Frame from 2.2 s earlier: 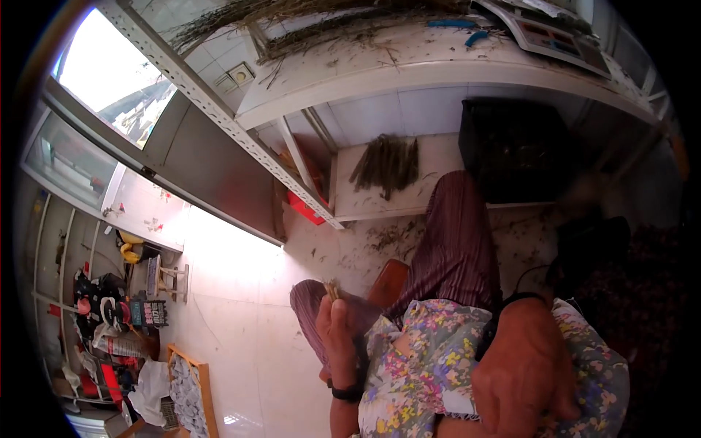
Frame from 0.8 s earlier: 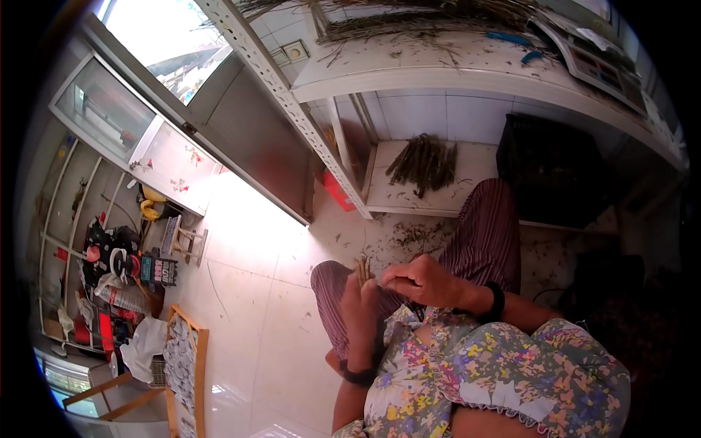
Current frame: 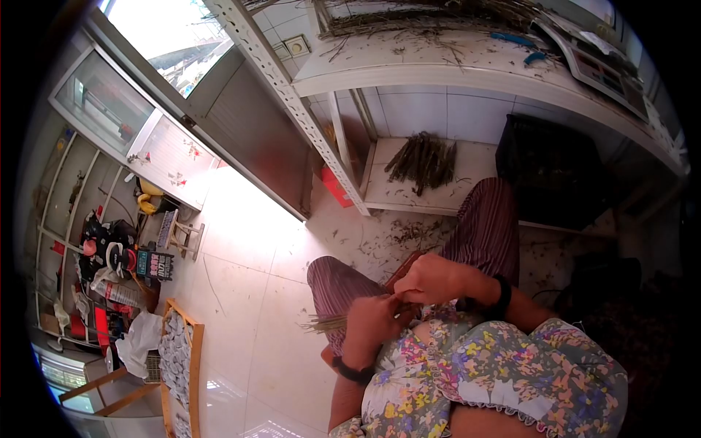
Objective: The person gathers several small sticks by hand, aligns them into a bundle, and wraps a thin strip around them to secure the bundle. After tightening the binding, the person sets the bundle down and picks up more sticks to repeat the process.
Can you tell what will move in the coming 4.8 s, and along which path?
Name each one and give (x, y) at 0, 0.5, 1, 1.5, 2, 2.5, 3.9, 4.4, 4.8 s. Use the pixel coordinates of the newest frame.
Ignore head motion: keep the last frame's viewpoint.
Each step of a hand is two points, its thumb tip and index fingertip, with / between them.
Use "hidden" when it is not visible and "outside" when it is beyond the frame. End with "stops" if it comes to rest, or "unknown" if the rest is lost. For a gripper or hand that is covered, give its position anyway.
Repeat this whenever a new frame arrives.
bundle of thin sticks: (342, 322) (368, 282) (374, 271) (381, 272) (402, 258) (399, 277) (383, 250) (384, 258) (386, 257)
left hand: (410, 310)/(397, 306) (371, 295)/(379, 288) (380, 281)/(373, 265) (388, 277)/(381, 255) (389, 288)/(383, 278) (361, 257)/(381, 252) (390, 261)/(385, 255) (391, 271)/(381, 259) (380, 274)/(372, 247)
right hand: (409, 293)/(411, 292) (391, 277)/(382, 275) (391, 278)/(387, 269) (392, 274)/(392, 274) (415, 236)/(407, 238) (411, 260)/(401, 256) (398, 259)/(394, 251) (399, 270)/(393, 265) (393, 271)/(393, 270)

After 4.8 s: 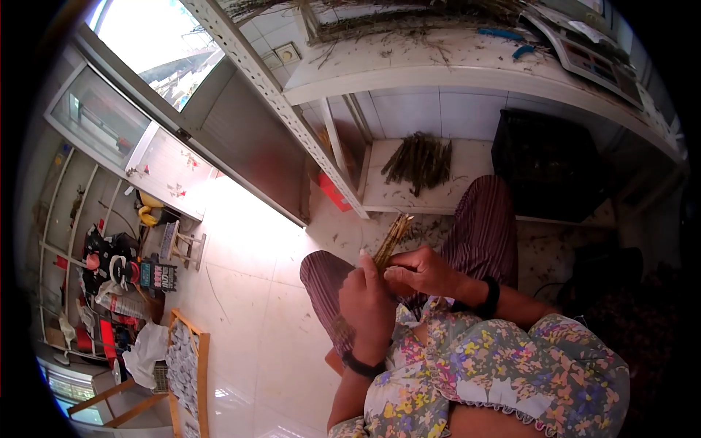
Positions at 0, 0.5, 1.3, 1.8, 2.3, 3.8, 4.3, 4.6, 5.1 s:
bundle of thin sticks: (381, 261) (391, 262) (394, 257) (397, 256) (363, 254) (401, 263) (404, 266) (412, 291) (354, 277)
left hand: (377, 277)/(367, 252) (382, 275)/(378, 253) (403, 289)/(386, 266) (397, 286)/(387, 274) (374, 280)/(365, 270) (392, 289)/(383, 282) (396, 293)/(388, 289) (397, 294)/(385, 306) (350, 280)/(370, 295)
right hand: (389, 275)/(389, 273) (388, 278)/(384, 264) (401, 267)/(390, 262) (399, 270)/(384, 259) (394, 266)/(388, 258) (382, 325)/(395, 314) (382, 320)/(389, 311) (422, 240)/(426, 236) (393, 263)/(383, 234)

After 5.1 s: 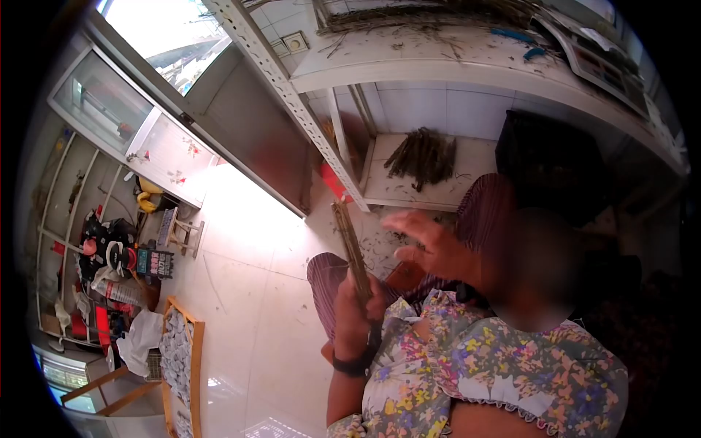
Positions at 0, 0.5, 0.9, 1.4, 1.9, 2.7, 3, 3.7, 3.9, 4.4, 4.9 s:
bundle of thin sticks: (357, 268) (361, 260) (370, 258) (385, 248) (383, 245) (383, 250) (376, 249) (395, 250) (397, 252) (396, 251) (411, 249)
left hand: (352, 272)/(373, 288) (350, 264)/(373, 281) (359, 264)/(381, 280) (386, 274)/(391, 278) (382, 274)/(385, 276) (384, 273)/(384, 273) (377, 274)/(377, 275) (395, 276)/(387, 272) (395, 279)/(388, 274) (389, 277)/(382, 280) (395, 276)/(389, 271)
right hand: (398, 256)/(389, 226) (391, 269)/(389, 269) (390, 265)/(400, 280) (390, 268)/(387, 259) (393, 273)/(398, 269) (389, 264)/(399, 267) (395, 278)/(407, 278) (403, 244)/(408, 255) (400, 251)/(410, 260) (392, 254)/(408, 265) (402, 242)/(403, 246)

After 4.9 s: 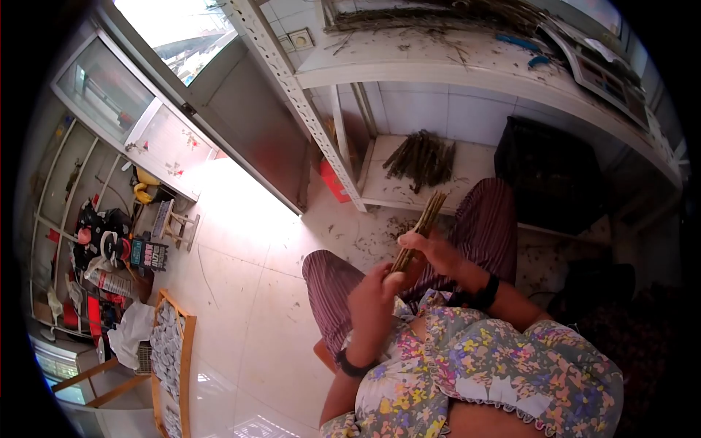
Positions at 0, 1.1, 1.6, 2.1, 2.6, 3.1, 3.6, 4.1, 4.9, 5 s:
bundle of thin sticks: (410, 247) (396, 225) (391, 233) (409, 250) (403, 245) (388, 276) (385, 272) (374, 225) (393, 229) (392, 229)
left hand: (394, 273)/(387, 269) (391, 272)/(393, 284) (383, 273)/(380, 276) (386, 282)/(376, 287) (379, 284)/(371, 289) (385, 285)/(368, 300) (343, 299)/(355, 313) (349, 253)/(374, 281) (378, 272)/(389, 288) (384, 276)/(392, 286)
right hand: (401, 240)/(402, 244) (422, 215)/(425, 240) (388, 287)/(394, 283) (383, 293)/(395, 287) (381, 306)/(390, 295) (400, 269)/(406, 265) (433, 230)/(429, 222) (384, 281)/(380, 272) (391, 248)/(405, 266) (393, 248)/(407, 266)

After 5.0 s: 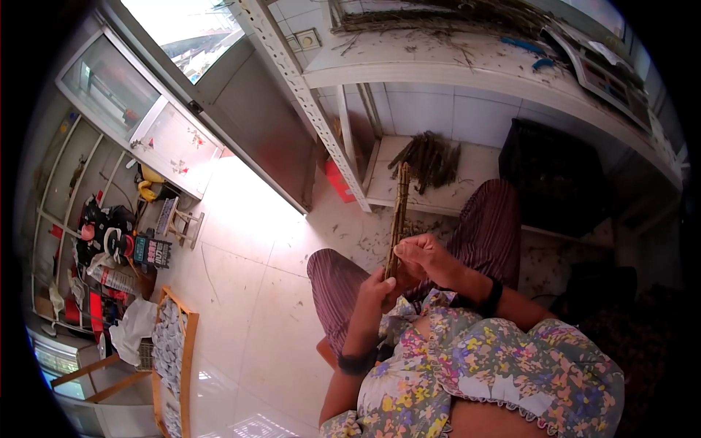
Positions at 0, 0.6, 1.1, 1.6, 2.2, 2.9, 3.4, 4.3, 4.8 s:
bundle of thin sticks: (398, 228) (397, 229) (412, 227) (410, 238) (423, 280) (374, 294) (357, 304) (385, 269) (386, 269)
left hand: (390, 274)/(398, 284) (393, 281)/(386, 274) (389, 274)/(380, 260) (407, 286)/(402, 269) (404, 284)/(409, 267) (405, 291)/(406, 274) (387, 276)/(382, 272) (390, 275)/(391, 267) (389, 275)/(388, 267)
right hand: (398, 246)/(412, 265) (400, 243)/(414, 264) (402, 240)/(419, 258) (408, 244)/(408, 253) (402, 252)/(393, 264) (412, 225)/(428, 243) (388, 271)/(400, 277) (396, 266)/(413, 261) (394, 267)/(411, 265)

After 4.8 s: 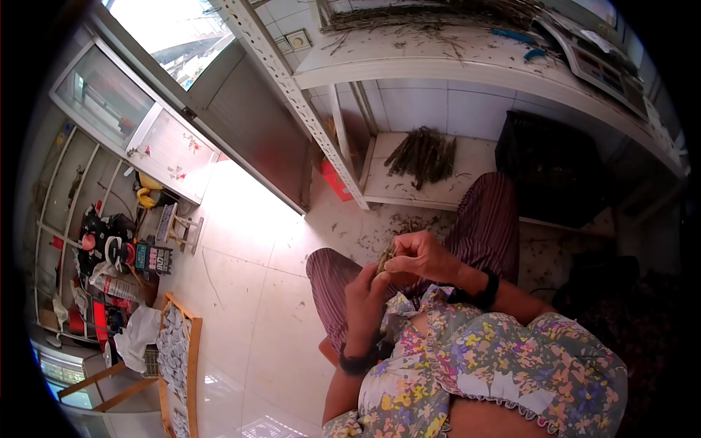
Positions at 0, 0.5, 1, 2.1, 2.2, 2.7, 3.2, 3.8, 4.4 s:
bundle of thin sticks: (382, 267) (361, 264) (365, 262) (363, 293) (368, 267) (365, 276) (375, 304) (352, 310) (364, 272)
left hand: (385, 273)/(384, 265) (359, 267)/(368, 273) (362, 266)/(373, 274) (383, 280)/(377, 275) (373, 271)/(370, 267) (354, 267)/(363, 266) (401, 296)/(404, 295) (379, 280)/(373, 277) (360, 272)/(366, 272)
right hand: (389, 265)/(407, 263) (389, 272)/(390, 264) (399, 262)/(402, 275) (386, 277)/(395, 275) (386, 278)/(395, 274) (395, 264)/(406, 273) (392, 265)/(403, 261) (388, 286)/(403, 279) (389, 286)/(405, 280)

